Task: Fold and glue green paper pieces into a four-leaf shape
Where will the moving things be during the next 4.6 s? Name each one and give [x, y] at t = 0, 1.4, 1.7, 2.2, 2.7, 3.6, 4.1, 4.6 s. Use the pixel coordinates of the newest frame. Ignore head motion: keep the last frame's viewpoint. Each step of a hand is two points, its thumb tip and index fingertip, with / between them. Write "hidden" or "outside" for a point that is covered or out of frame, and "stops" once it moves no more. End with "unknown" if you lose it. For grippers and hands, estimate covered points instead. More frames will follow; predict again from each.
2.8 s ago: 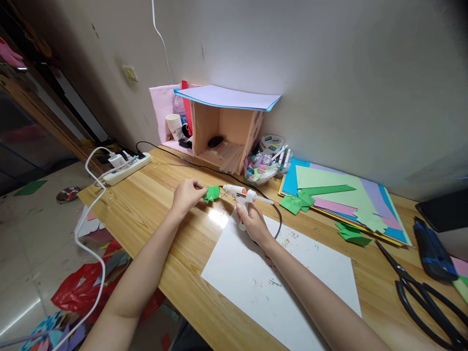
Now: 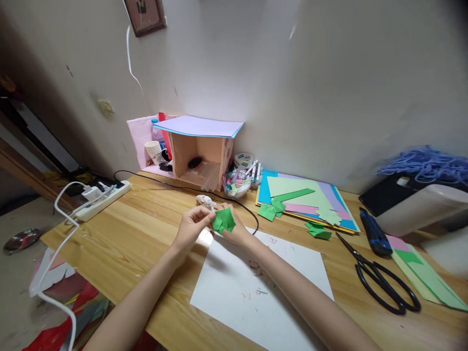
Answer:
folded green paper leaf: [223, 220] [235, 237] [235, 237] [234, 237] [234, 235] [233, 238] stops
left hand: [215, 215]/[212, 219] [235, 232]/[232, 237] [234, 233]/[230, 241] [234, 233]/[231, 240] [240, 240]/[238, 236] [236, 244]/[235, 242] stops
right hand: [213, 224]/[213, 215] [238, 233]/[243, 237] [238, 233]/[243, 238] [238, 233]/[245, 238] [239, 231]/[245, 237] [237, 235]/[237, 240] [240, 230]/[239, 239] [237, 235]/[238, 239]

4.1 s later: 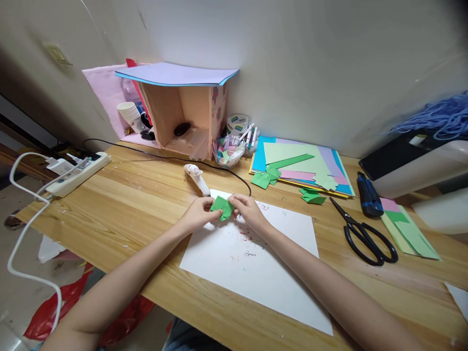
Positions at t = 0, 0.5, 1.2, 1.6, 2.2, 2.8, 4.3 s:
left hand: [224, 213]/[223, 212] [223, 214]/[222, 212] [225, 208]/[223, 207] [223, 207]/[221, 207] [222, 207]/[221, 208] [223, 205]/[219, 208] [243, 194]/[247, 188]
right hand: [228, 199]/[228, 208] [225, 204]/[226, 208] [229, 197]/[228, 206] [230, 196]/[227, 201] [232, 196]/[227, 198] [227, 204]/[223, 201] [244, 189]/[237, 192]

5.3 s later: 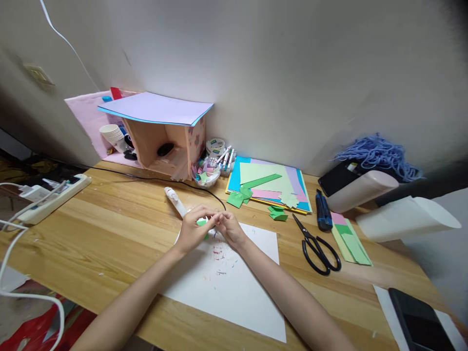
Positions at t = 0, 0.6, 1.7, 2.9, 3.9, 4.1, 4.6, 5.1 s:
folded green paper leaf: [203, 224] [202, 227] [200, 235] stops
left hand: [217, 218]/[220, 220] [214, 215]/[215, 217] [214, 214]/[216, 214] [213, 216]/[215, 217] [213, 216]/[214, 217] [211, 211]/[211, 214] [202, 158]/[201, 169] [201, 166]/[202, 165]

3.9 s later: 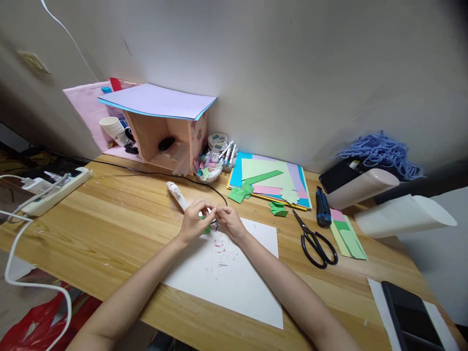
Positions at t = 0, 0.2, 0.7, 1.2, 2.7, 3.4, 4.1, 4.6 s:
white hot glue gun: [176, 193] [176, 193] [176, 193] [176, 193] [176, 193] [176, 193] [180, 194] [180, 207]
folded green paper leaf: [278, 210] [278, 210] [278, 210] [278, 210] [279, 207] [196, 220] [155, 211] [159, 215]
left hand: [215, 211]/[216, 212] [214, 206]/[214, 209] [208, 154]/[206, 165] [203, 161]/[204, 161] [227, 209]/[229, 208] [193, 215]/[195, 212] [149, 206]/[150, 204] [154, 208]/[155, 207]
right hand: [217, 210]/[217, 218] [218, 209]/[216, 217] [222, 204]/[218, 212] [223, 203]/[218, 212] [278, 208]/[274, 201] [203, 233]/[197, 233] [179, 205]/[178, 202] [179, 218]/[177, 212]

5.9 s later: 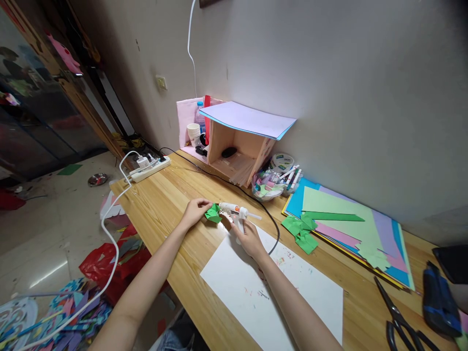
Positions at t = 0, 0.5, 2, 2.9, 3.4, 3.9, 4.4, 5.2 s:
white hot glue gun: [238, 214] [238, 213] [240, 203] [232, 196] stops
folded green paper leaf: [213, 213] [212, 212] [210, 207] [213, 205] [219, 223] [225, 229] [225, 227] [214, 205]
left hand: [214, 205]/[213, 205] [213, 204]/[212, 204] [208, 200]/[207, 200] [209, 201]/[208, 200] [220, 218]/[221, 211] [226, 225]/[229, 219] [226, 225]/[229, 219] [212, 202]/[209, 201]
right hand: [233, 223]/[228, 212] [233, 222]/[229, 212] [235, 213]/[231, 209] [240, 221]/[241, 209] [234, 221]/[230, 215] [230, 224]/[229, 225] [231, 226]/[231, 226] [237, 220]/[235, 218]

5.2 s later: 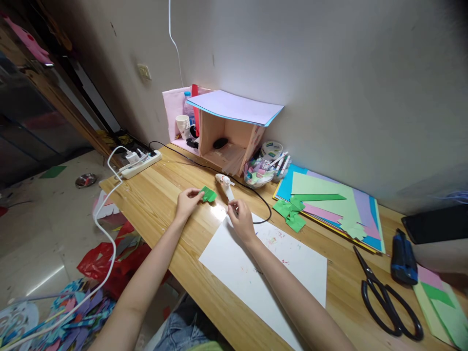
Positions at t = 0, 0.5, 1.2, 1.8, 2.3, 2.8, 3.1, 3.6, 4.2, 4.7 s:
white hot glue gun: [224, 185] [229, 188] [230, 201] [230, 201] [230, 202] [231, 200] [232, 199] [230, 184] [220, 184] [220, 184]
folded green paper leaf: [208, 195] [198, 188] [206, 192] [207, 192] [207, 192] [207, 191] [207, 192] [201, 188] [214, 198] [222, 207]
left hand: [205, 193]/[203, 192] [192, 187]/[192, 186] [200, 192]/[202, 191] [201, 192]/[203, 191] [201, 192]/[203, 191] [202, 192]/[204, 191] [202, 193]/[204, 191] [196, 188]/[193, 187] [211, 199]/[211, 199] [217, 206]/[215, 206]
right hand: [230, 207]/[229, 206] [226, 197]/[225, 195] [227, 212]/[222, 205] [226, 213]/[221, 205] [227, 213]/[221, 205] [228, 210]/[224, 204] [228, 210]/[224, 204] [225, 194]/[224, 194] [230, 207]/[226, 209] [226, 210]/[224, 214]

